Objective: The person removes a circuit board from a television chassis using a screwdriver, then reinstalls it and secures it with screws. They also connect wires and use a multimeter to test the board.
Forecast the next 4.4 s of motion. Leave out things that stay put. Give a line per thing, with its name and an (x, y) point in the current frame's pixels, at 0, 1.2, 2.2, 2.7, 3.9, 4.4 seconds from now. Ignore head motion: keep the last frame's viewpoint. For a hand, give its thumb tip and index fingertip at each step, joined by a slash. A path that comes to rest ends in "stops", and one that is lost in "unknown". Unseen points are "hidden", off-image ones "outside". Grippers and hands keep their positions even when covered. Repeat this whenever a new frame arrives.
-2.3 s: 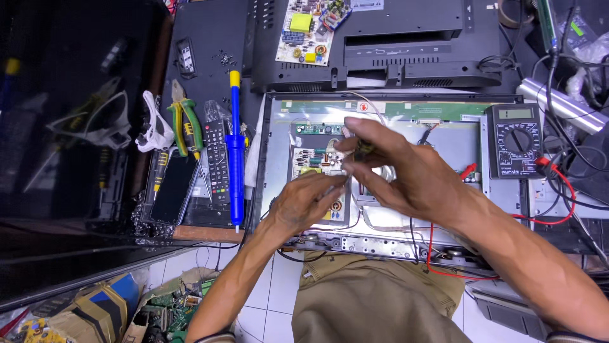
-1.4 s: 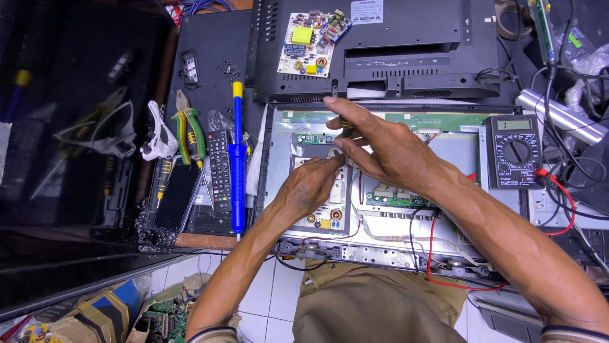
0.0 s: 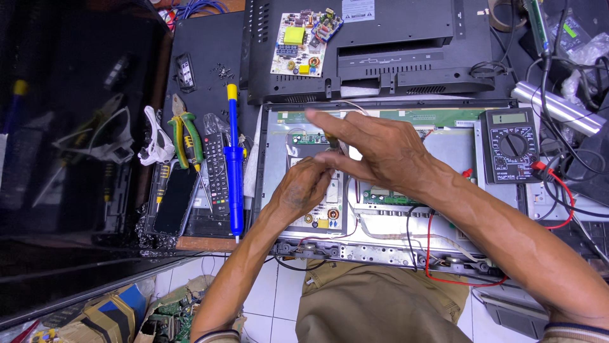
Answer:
yellow-handled screwdriver: (332, 141) (337, 133) (340, 130) (401, 118) (409, 141) (406, 115)
left hand: (326, 173)/(333, 169) (285, 173)/(295, 154) (313, 179)/(318, 170) (338, 162)/(355, 143) (328, 320)/(339, 319) (344, 253)/(355, 256)
right hand: (324, 155)/(312, 110) (325, 139)/(319, 117) (329, 137)/(319, 106) (404, 102)/(415, 63) (399, 134)/(408, 94) (389, 125)/(382, 104)

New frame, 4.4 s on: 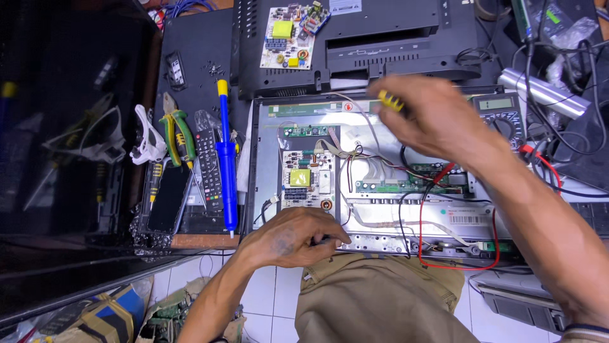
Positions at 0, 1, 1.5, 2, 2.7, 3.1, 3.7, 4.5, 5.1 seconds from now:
yellow-handled screwdriver: (392, 102) (377, 140) (375, 139) (376, 144) (370, 129) (332, 154) (294, 198) (275, 189) (274, 197)
left hand: (336, 241)/(348, 245) (346, 237)/(349, 245) (346, 239)/(351, 246) (344, 238)/(345, 247) (318, 218)/(325, 218) (299, 216)/(301, 212) (292, 235)/(300, 222) (280, 228)/(286, 222) (284, 232)/(281, 220)
right hand: (376, 112)/(368, 92) (371, 143)/(365, 140) (371, 141)/(365, 136) (377, 145)/(370, 142) (358, 130)/(359, 125) (299, 157)/(303, 149) (288, 153)/(288, 173) (279, 137)/(272, 164) (274, 141)/(268, 166)

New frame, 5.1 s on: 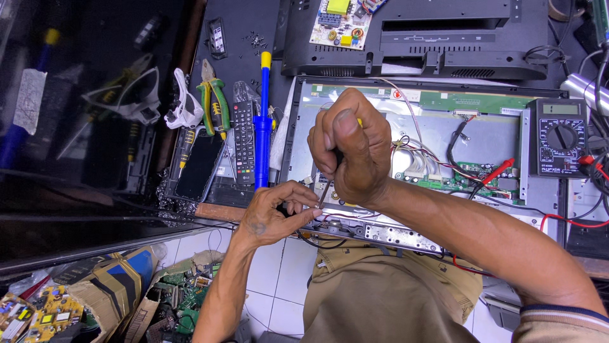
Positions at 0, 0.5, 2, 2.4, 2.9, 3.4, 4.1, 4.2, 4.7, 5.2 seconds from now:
yellow-handled screwdriver: (335, 171) (330, 166) (334, 151) (287, 172) (294, 180) (290, 176) (295, 164) (286, 174) (290, 197) (291, 192)
left hand: (318, 213)/(317, 201) (320, 212)/(321, 207) (313, 208)/(318, 201) (305, 203)/(298, 203) (307, 203)/(303, 203) (301, 194)/(295, 178) (293, 188)/(304, 177) (293, 191)/(298, 182) (304, 199)/(303, 190) (313, 202)/(305, 179)
right hand: (348, 112)/(331, 139) (330, 124)/(318, 150) (325, 145)/(318, 142) (284, 189)/(268, 161) (293, 191)/(265, 167) (293, 183)/(260, 163) (300, 173)/(267, 149) (293, 179)/(264, 160) (291, 192)/(254, 179) (293, 199)/(270, 178)

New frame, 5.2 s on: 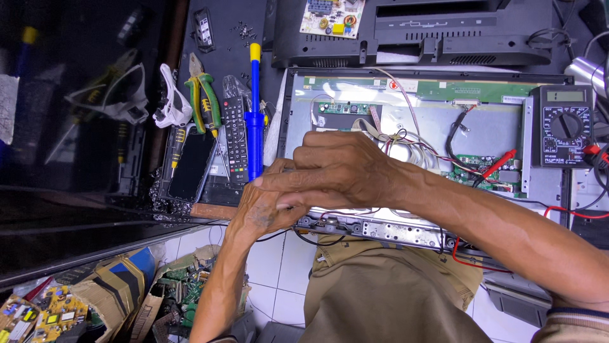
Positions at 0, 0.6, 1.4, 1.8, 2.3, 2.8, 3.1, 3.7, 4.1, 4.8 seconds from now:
yellow-handled screwdriver: (282, 198) (284, 192) (286, 191) hidden hidden hidden (337, 82) (395, 90) (395, 91) (388, 97)
left hand: (309, 200)/(301, 176) (304, 190)/(303, 179) (296, 195)/(300, 182) (298, 190)/(296, 183) (298, 184)/(296, 182) (295, 188)/(307, 179) (294, 187)/(304, 178) (292, 186)/(309, 171) (293, 189)/(309, 171) (304, 189)/(305, 175)
right hand: (285, 203)/(260, 183) (287, 204)/(252, 183) (284, 206)/(253, 174) (279, 199)/(247, 183) (280, 206)/(253, 178) (321, 122)/(301, 72) (330, 95)/(326, 48) (385, 102)/(385, 54) (387, 103)/(385, 59) (382, 111)/(381, 67)

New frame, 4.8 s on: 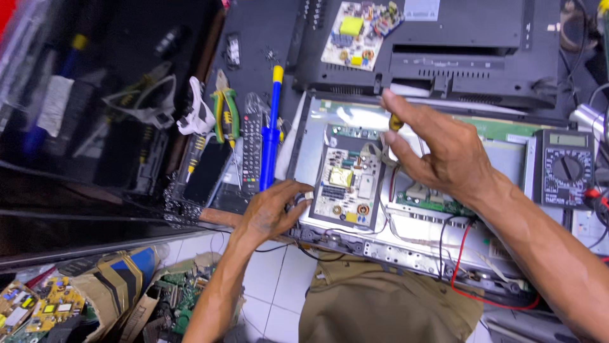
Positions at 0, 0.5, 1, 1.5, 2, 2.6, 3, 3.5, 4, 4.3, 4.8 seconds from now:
yellow-handled screwdriver: (395, 124) (399, 118) (410, 117) hidden hidden hidden (380, 242) (402, 239) (424, 237) (460, 229) (471, 229)
left hand: (309, 202)/(311, 189) (309, 202)/(311, 192) (308, 201)/(311, 188) (309, 200)/(314, 192) (312, 199)/(320, 196) (311, 199)/(315, 197) (308, 199)/(313, 198) (313, 200)/(315, 194) (341, 206)/(344, 200) (349, 216)/(352, 213) (379, 226)/(384, 219)
right hand: (388, 136)/(390, 97) (391, 129)/(398, 95) (388, 127)/(414, 112) (387, 172)/(375, 153) (380, 237)/(386, 229) (378, 243)/(378, 229) (377, 243)/(379, 230) (378, 251)/(372, 216) (413, 237)/(405, 217) (448, 227)/(441, 219) (462, 228)/(459, 224)

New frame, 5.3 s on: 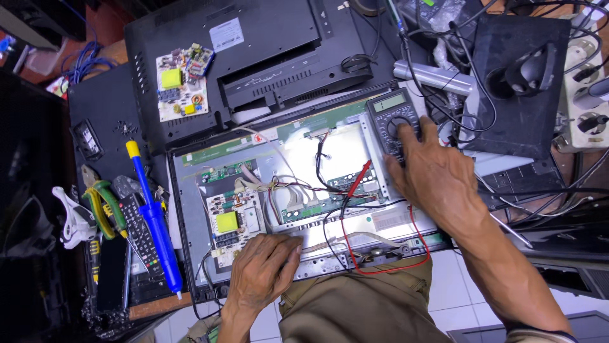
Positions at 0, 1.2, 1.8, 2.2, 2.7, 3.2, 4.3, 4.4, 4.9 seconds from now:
yellow-handled screwdriver: (500, 224) (406, 236) (483, 210) (540, 191) (388, 246) (369, 260) (419, 290) (427, 316) outside
black digital multimeter: (397, 127) (464, 131) (464, 131) (464, 131) (464, 131) (464, 131) (464, 131) (464, 131) hidden
red and black test leads: (359, 180) (359, 180) (344, 193) (482, 216) (386, 251) stops
open television chassis with circuit boards: (300, 191) (300, 191) (300, 191) (300, 191) (300, 194) (294, 194) (294, 198) (294, 199) (290, 183)
left hand: (298, 249)/(299, 241) (309, 253)/(308, 252) (290, 288)/(291, 279) (273, 281)/(272, 280) (304, 288)/(295, 269) (287, 273)/(294, 256) (287, 276)/(285, 263) (281, 270)/(278, 263) (257, 257)/(241, 226)
right hand: (386, 158)/(402, 129) (403, 233)/(396, 225) (373, 247)/(366, 249) (517, 210)/(512, 199) (379, 251)/(357, 207) (361, 268)/(348, 238) (385, 279)/(369, 244) (387, 301)/(372, 269) (380, 342)/(366, 310)

